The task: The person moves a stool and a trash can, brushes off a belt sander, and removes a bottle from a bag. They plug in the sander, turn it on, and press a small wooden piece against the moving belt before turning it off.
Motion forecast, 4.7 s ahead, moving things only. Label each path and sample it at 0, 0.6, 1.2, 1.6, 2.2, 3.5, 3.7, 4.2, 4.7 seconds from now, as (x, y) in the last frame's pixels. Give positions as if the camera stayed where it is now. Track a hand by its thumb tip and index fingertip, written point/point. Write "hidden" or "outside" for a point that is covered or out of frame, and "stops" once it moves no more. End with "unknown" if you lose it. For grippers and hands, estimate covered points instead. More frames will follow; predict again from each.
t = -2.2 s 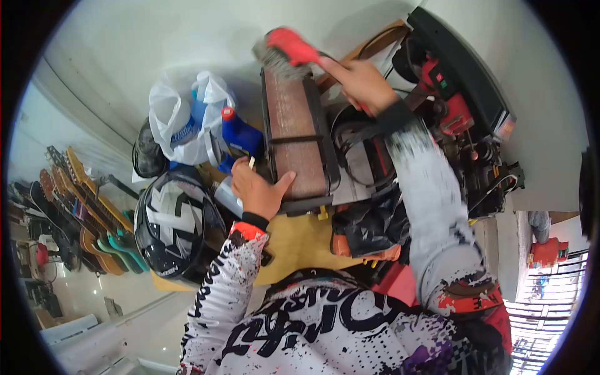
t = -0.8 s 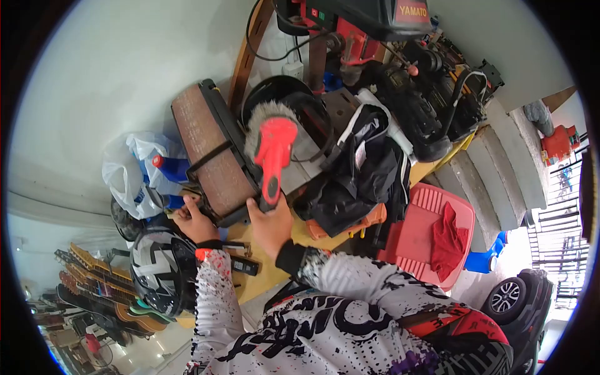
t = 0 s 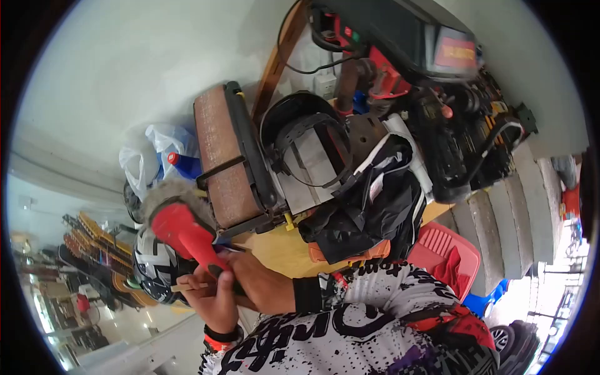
red-handled scrub brush: (183, 230) (178, 295) (184, 304) (232, 301) (250, 298) (270, 255) (264, 257) stops
black face shield with headband: (305, 139) (301, 135) (410, 213) (425, 171) (411, 169) (358, 201) (358, 201) hidden hidden
white plastic bag with jugs: (157, 159) (157, 159) (157, 159) (157, 159) (157, 159) (157, 159) (157, 159) (156, 164) (164, 148)
small pale wooden piece: (186, 287) (183, 337) hidden hidden (239, 319) (179, 327) (160, 328) (109, 294) (111, 303)
left hand: (225, 271)/(202, 275) (206, 319)/(192, 329) (205, 335)/(191, 340) (241, 336)/(226, 335) (262, 326)/(248, 322) (192, 327)/(178, 323) (174, 324)/(159, 323) (125, 285)/(111, 286) (124, 289)/(112, 293)
right hand: (230, 287)/(228, 262) (331, 118)/(337, 100) (448, 237)/(461, 224) (453, 187)/(465, 186) (419, 211)/(440, 198) (284, 276)/(280, 259) (282, 275)/(278, 257) (155, 177)/(144, 172) (146, 151)/(145, 148)

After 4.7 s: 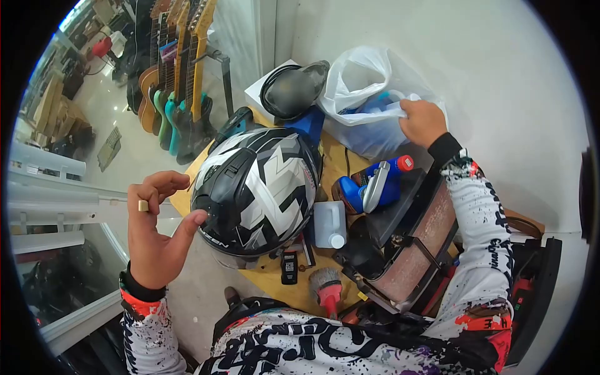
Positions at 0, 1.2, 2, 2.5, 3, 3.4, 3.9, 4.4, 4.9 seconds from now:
white plastic bag with jugs: (377, 105) (376, 108) (370, 120) (355, 106) (355, 107) (358, 103) (361, 106) (364, 123) (361, 120)
black power cord: hidden hidden hidden hidden hidden hidden (389, 128) (445, 144) (469, 258)
small pale wooden piece: (143, 205) (404, 81) (370, 46) (336, 20) (336, 24) (338, 24) (354, 30) (362, 60) (371, 104)
left hand: (199, 212)/(167, 198) (393, 100)/(401, 83) (368, 66)/(369, 49) (343, 62)/(342, 38) (341, 66)/(340, 41) (340, 61)/(341, 42) (350, 64)/(357, 46) (381, 115)/(378, 93) (389, 148)/(370, 109)
right hand: (403, 113)/(403, 108) (411, 118)/(416, 97) (432, 144)/(428, 142) (375, 128)/(377, 126) (367, 127)/(369, 124) (367, 127)/(369, 124) (392, 135)/(396, 133) (462, 144)/(471, 141) (485, 276)/(486, 266)

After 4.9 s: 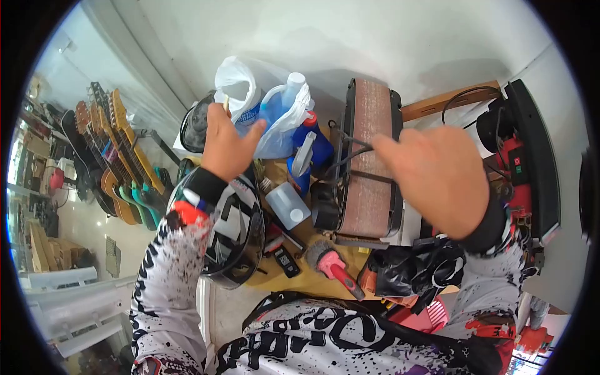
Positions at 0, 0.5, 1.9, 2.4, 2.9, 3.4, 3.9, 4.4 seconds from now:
black power cord: (354, 153) (298, 305) hidden outside outside outside outside outside
small pale wooden piece: (226, 103) (282, 274) hidden (279, 303) (303, 311) (340, 358) outside outside
left hand: (261, 121)/(230, 106) (294, 289)/(288, 273) (264, 305)/(265, 300) (282, 312)/(282, 305) (297, 319)/(303, 310) outside outside outside
right hand: (395, 157)/(384, 147) (304, 329)/(316, 319) unknown

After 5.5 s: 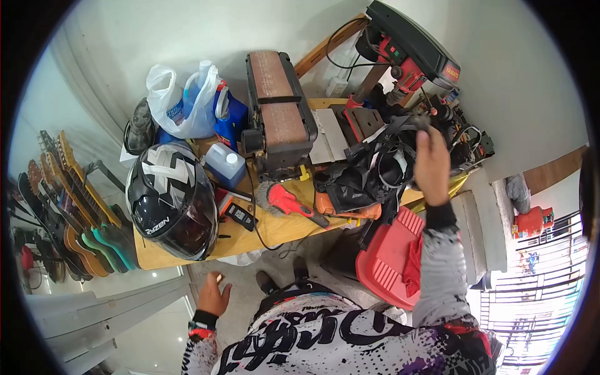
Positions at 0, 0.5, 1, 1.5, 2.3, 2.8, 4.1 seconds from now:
red-handled scrub brush: (284, 200) (284, 200) (284, 200) (284, 200) (284, 200) (284, 200) (271, 203)
black power cord: (305, 239) (336, 169) (334, 172) (338, 165) (337, 171) (336, 175) (264, 206)
small pale wooden piece: (218, 277) hidden hidden hidden hidden hidden (299, 205)
black jacket: (349, 183) (349, 183) (349, 183) (349, 183) (349, 183) (349, 183) (358, 171)
left hand: (231, 284)/(220, 274) (223, 317)/(211, 316) (245, 287)/(234, 290) (248, 276)/(237, 280) unknown
right hand: (424, 130)/(424, 125) (337, 81)/(340, 85) (335, 93)/(338, 98) (336, 95)/(340, 98) unknown

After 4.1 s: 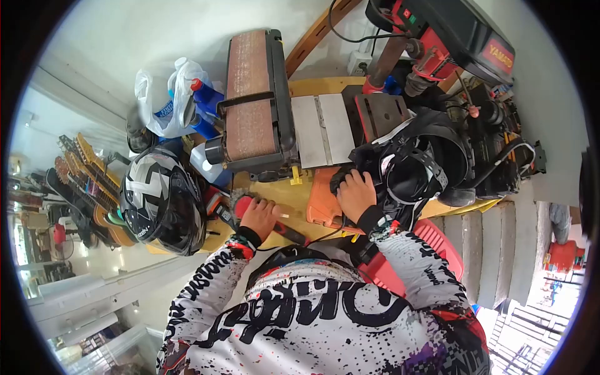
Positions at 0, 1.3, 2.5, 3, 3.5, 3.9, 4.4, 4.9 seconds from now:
red-handled scrub brush: (251, 210) (169, 231) (163, 124) (146, 159) (235, 65) (239, 31) (226, 29) (268, 14)
small pale wooden piece: (283, 215) (210, 255) hidden (206, 192) (201, 183) (198, 178) (246, 98) (244, 105)
black jacket: (364, 178) (361, 179) (360, 177) (358, 182) (355, 187) stops
left hand: (274, 214)/(275, 206) (200, 245)/(194, 235) (162, 112)/(144, 111) (182, 181)/(180, 168) (226, 171)/(216, 163) (205, 177)/(188, 171) (246, 112)/(230, 91) (256, 128)/(237, 98)
right hand: (340, 190)/(345, 185) (354, 195)/(357, 189) (348, 196)/(350, 188) (250, 211)/(246, 153) (265, 56)/(286, 55) (253, 23)/(271, 22) (245, 20)/(263, 17) (289, 17)/(311, 18)

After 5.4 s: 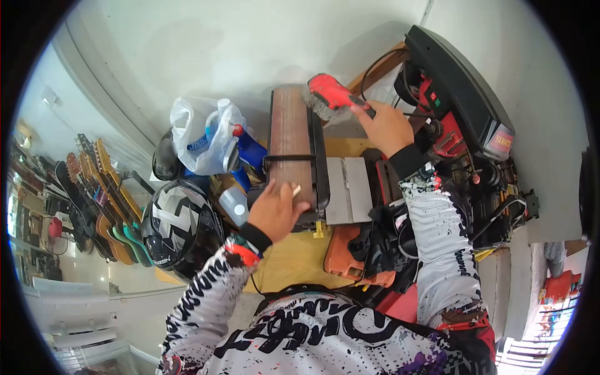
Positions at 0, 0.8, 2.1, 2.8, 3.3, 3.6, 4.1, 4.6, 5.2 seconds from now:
red-handled scrub brush: (330, 95) (292, 100) (297, 84) (295, 91) (292, 70) (312, 78) (191, 170) (205, 175) (205, 175)
small pale wooden piece: (296, 190) (230, 146) (256, 122) (271, 154) (226, 205) (199, 272) (168, 295) (164, 291) (233, 195)
left hand: (303, 202)/(290, 186) (248, 160)/(237, 150) (280, 148)/(250, 127) (283, 163)/(271, 144) (249, 213)/(234, 195) (219, 276)/(204, 262) (189, 301)/(177, 288) (187, 296)/(179, 286) (246, 190)/(246, 193)
right hand: (354, 108)/(366, 111) (317, 106)/(333, 105) (314, 83)/(329, 85) (304, 92)/(318, 93) (308, 75)/(322, 78) (317, 95)/(337, 97) (195, 211)/(205, 198) (226, 253)/(226, 243) (312, 227)/(322, 227)

